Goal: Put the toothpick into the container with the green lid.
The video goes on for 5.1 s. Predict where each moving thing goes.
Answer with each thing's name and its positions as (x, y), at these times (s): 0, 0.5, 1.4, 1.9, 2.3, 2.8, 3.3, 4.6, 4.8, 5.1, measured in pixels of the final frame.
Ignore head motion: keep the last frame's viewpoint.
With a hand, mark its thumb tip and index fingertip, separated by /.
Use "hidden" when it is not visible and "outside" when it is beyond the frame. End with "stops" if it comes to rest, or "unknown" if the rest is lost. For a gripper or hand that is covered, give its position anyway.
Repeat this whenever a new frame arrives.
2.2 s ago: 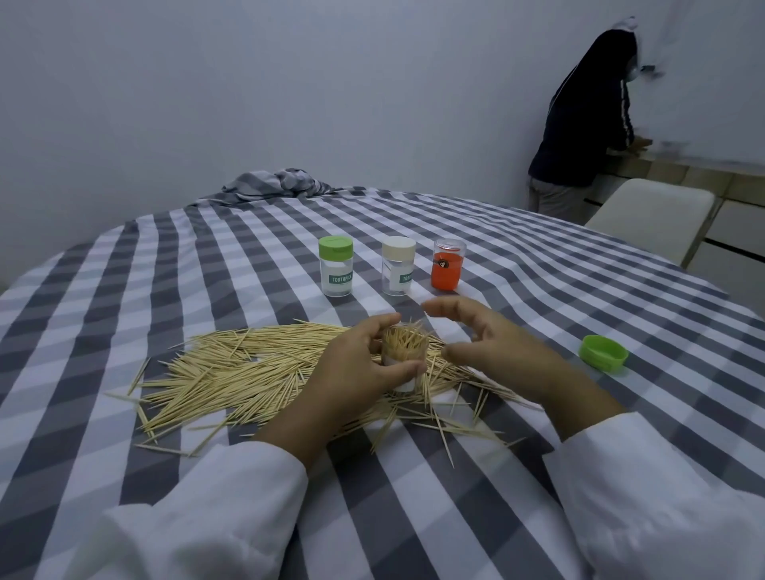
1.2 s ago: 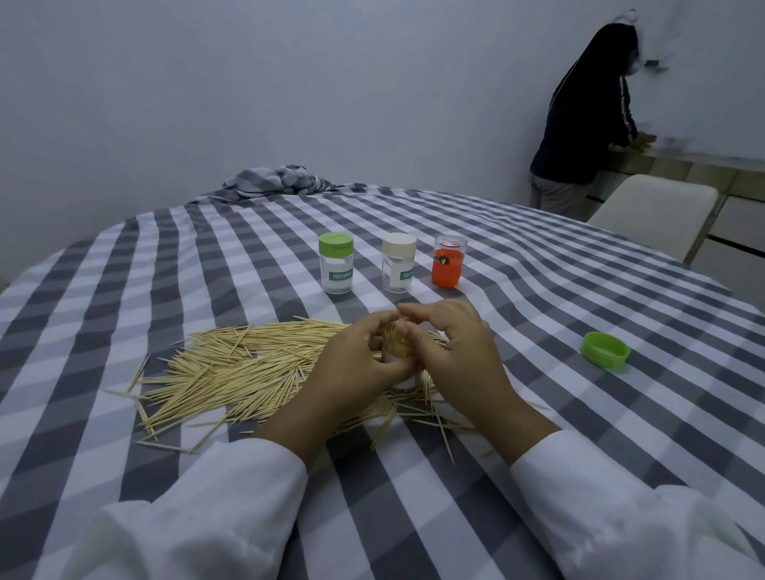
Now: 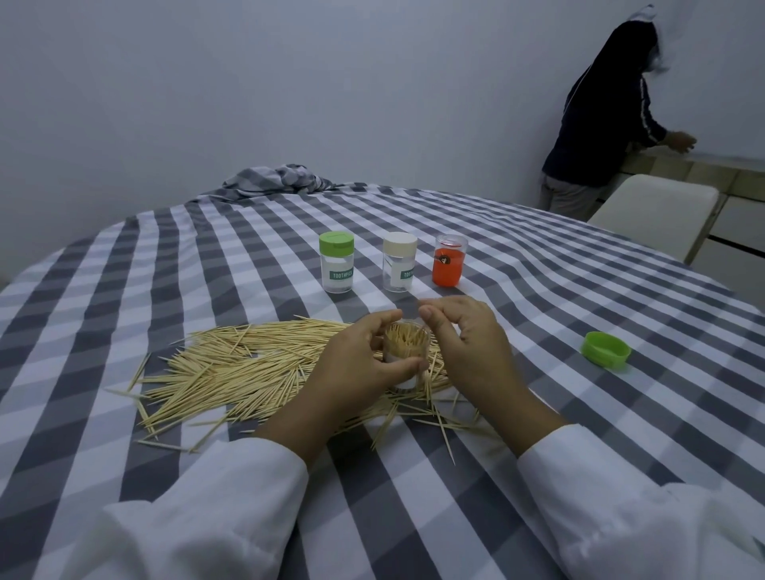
bunch of toothpicks: hidden hidden hidden (427, 346) (450, 339) (471, 293) (431, 306) hidden hidden hidden
left hand: (427, 362)/(402, 303) (423, 360)/(405, 307) (419, 356)/(396, 301) (413, 352)/(386, 299) (412, 350)/(387, 298) (421, 356)/(394, 300) (421, 357)/(398, 300) stops
right hand: (422, 302)/(412, 300) (416, 315)/(395, 325) (433, 373)/(432, 316) (434, 350)/(422, 328) (463, 346)/(457, 344) (460, 284)/(445, 280) (423, 287)/(403, 284) (411, 321)/(410, 273) (415, 328)/(414, 315) (408, 313)/(409, 314)

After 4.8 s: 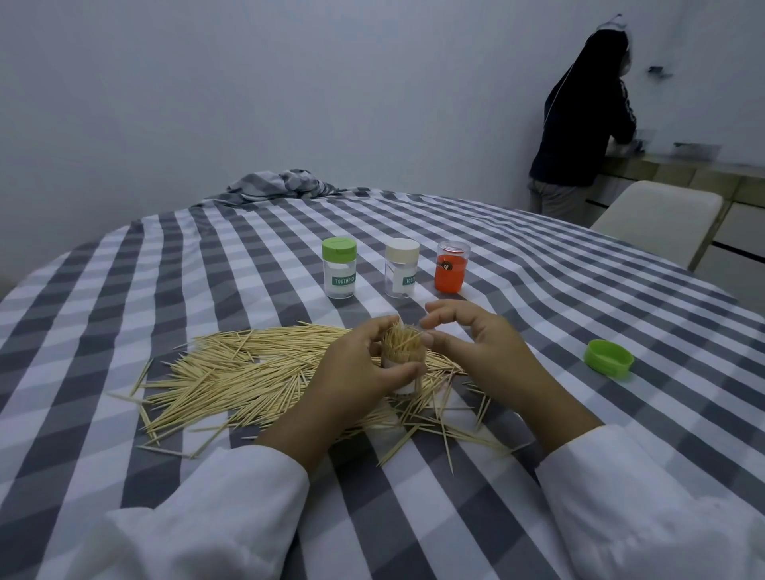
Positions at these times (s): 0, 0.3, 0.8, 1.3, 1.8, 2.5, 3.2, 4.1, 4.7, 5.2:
bunch of toothpicks: hidden hidden hidden hidden hidden hidden hidden (480, 381) (462, 372) (449, 361)
right hand: (417, 336)/(416, 322) (410, 320)/(411, 321) (403, 338)/(391, 318) (410, 330)/(392, 308) (411, 332)/(392, 327) (508, 414)/(488, 361) (500, 459)/(467, 418) (489, 410)/(481, 353) (458, 385)/(460, 337) (459, 363)/(458, 355)

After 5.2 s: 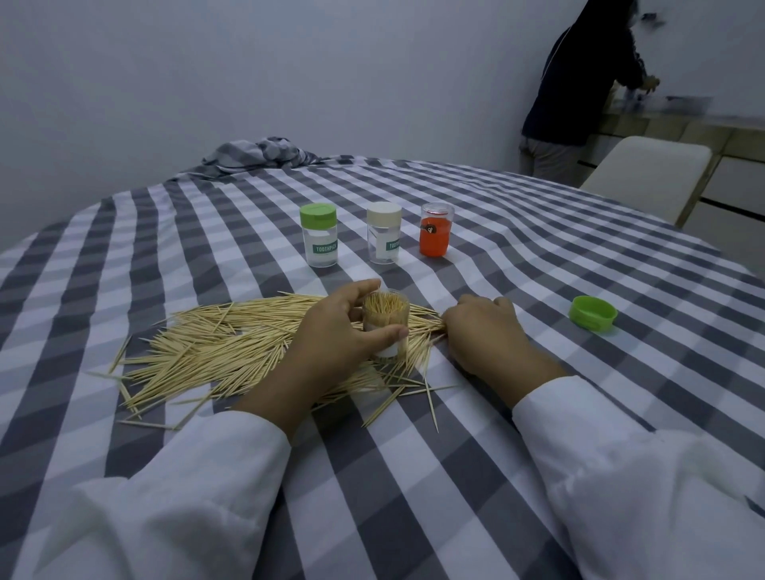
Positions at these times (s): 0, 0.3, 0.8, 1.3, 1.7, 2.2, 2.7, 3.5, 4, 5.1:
bunch of toothpicks: (435, 324) (438, 313) (447, 254) (399, 296) hidden hidden hidden hidden hidden hidden
right hand: (445, 325)/(444, 318) (456, 323)/(451, 310) (439, 251)/(425, 253) (409, 264)/(400, 251) (391, 272)/(382, 254) (405, 280)/(400, 262) (410, 268)/(394, 289) (414, 271)/(400, 262) (414, 316)/(408, 301) (419, 324)/(413, 317)

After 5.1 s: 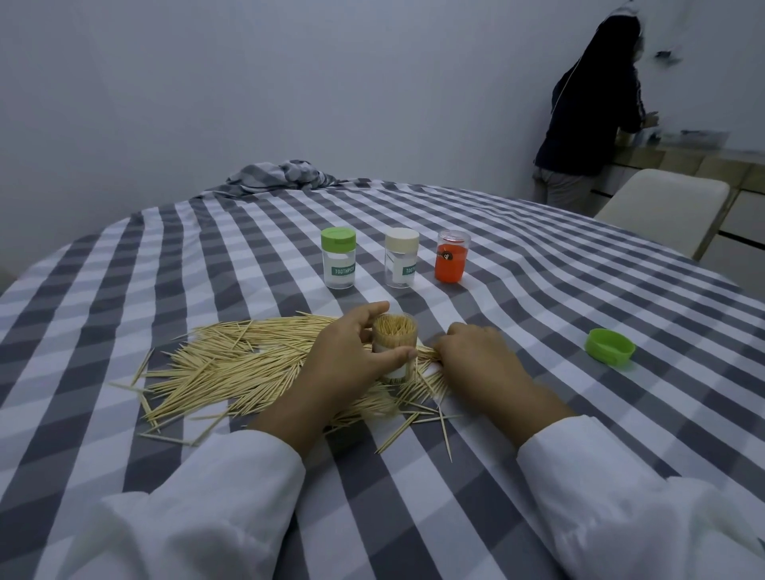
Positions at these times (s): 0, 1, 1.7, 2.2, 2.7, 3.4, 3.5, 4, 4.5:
bunch of toothpicks: (430, 353) (468, 282) hidden hidden hidden hidden hidden hidden hidden
bunch of toothpicks: hidden hidden hidden hidden hidden hidden hidden (466, 369) (449, 362)
left hand: (413, 352)/(388, 297) (424, 356)/(399, 298) (421, 355)/(400, 297) (425, 359)/(404, 302) (425, 361)/(403, 301) (425, 359)/(399, 300) (421, 356)/(397, 297) (415, 351)/(389, 297) (413, 351)/(389, 296)
right hand: (434, 350)/(427, 342) (459, 274)/(445, 275) (414, 303)/(410, 286) (411, 300)/(402, 314) (406, 314)/(403, 326) (438, 298)/(418, 305) (441, 351)/(427, 321) (464, 389)/(451, 329) (461, 366)/(463, 366)

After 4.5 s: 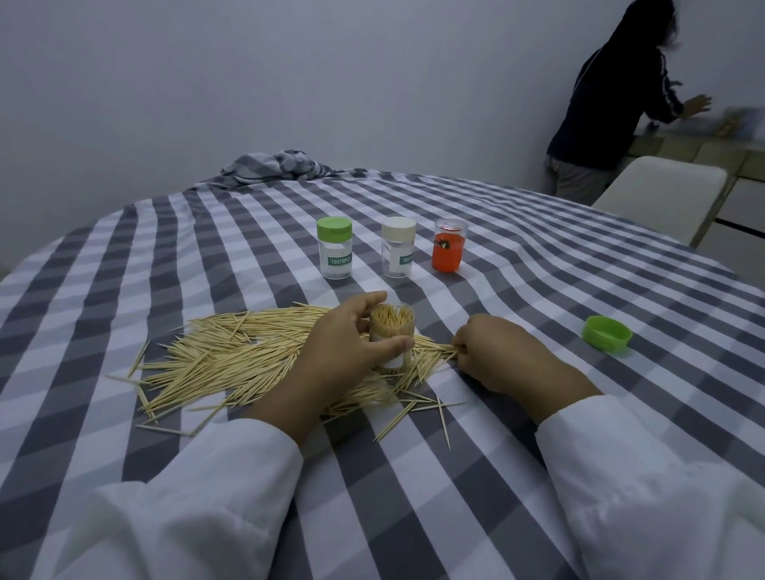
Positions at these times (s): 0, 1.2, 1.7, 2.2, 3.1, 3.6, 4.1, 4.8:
clear toothpick container: (392, 338) (401, 341) (398, 343) (400, 342) (399, 342) (401, 341) (401, 342) (412, 342)
bunch of toothpicks: (447, 350) (412, 308) hidden hidden hidden hidden hidden hidden
left hand: (410, 339)/(386, 286) (420, 344)/(397, 286) (412, 340)/(404, 292) (419, 342)/(400, 288) (417, 339)/(407, 289) (421, 344)/(402, 290) (419, 341)/(396, 285) (430, 345)/(408, 288)
right hand: (458, 354)/(461, 355) (430, 280)/(421, 260) (401, 301)/(385, 277) (414, 290)/(403, 271) (400, 298)/(391, 289) (423, 292)/(396, 292) (420, 297)/(389, 305) (535, 287)/(525, 278)

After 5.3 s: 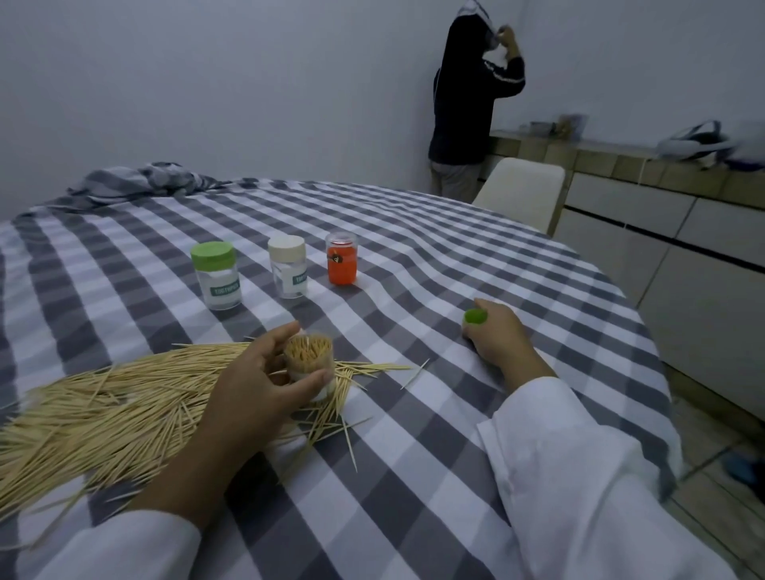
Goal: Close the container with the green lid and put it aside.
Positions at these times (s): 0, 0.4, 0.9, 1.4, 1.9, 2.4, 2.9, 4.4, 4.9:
clear toothpick container: (311, 370) (309, 372) (304, 373) (304, 373) (305, 373) (305, 374) (303, 376) (180, 288) (163, 282)
green lid: (477, 317) (393, 312) (294, 340) (295, 341) (296, 340) (297, 339) (297, 342) (170, 257) (157, 255)
clear container with green lid: (216, 275) (216, 275) (216, 275) (216, 275) (216, 275) (216, 275) (216, 275) (230, 278) (254, 303)
left hand: (328, 378)/(303, 317) (325, 379)/(302, 320) (319, 374)/(301, 319) (320, 374)/(289, 309) (318, 376)/(291, 307) (321, 378)/(291, 308) (318, 376)/(291, 310) (200, 283)/(158, 238) (230, 313)/(191, 256)
right hand: (472, 321)/(474, 305) (380, 307)/(385, 282) (300, 365)/(311, 328) (299, 346)/(302, 298) (288, 349)/(311, 294) (288, 349)/(306, 308) (293, 352)/(299, 300) (204, 270)/(232, 231) (227, 298)/(252, 252)

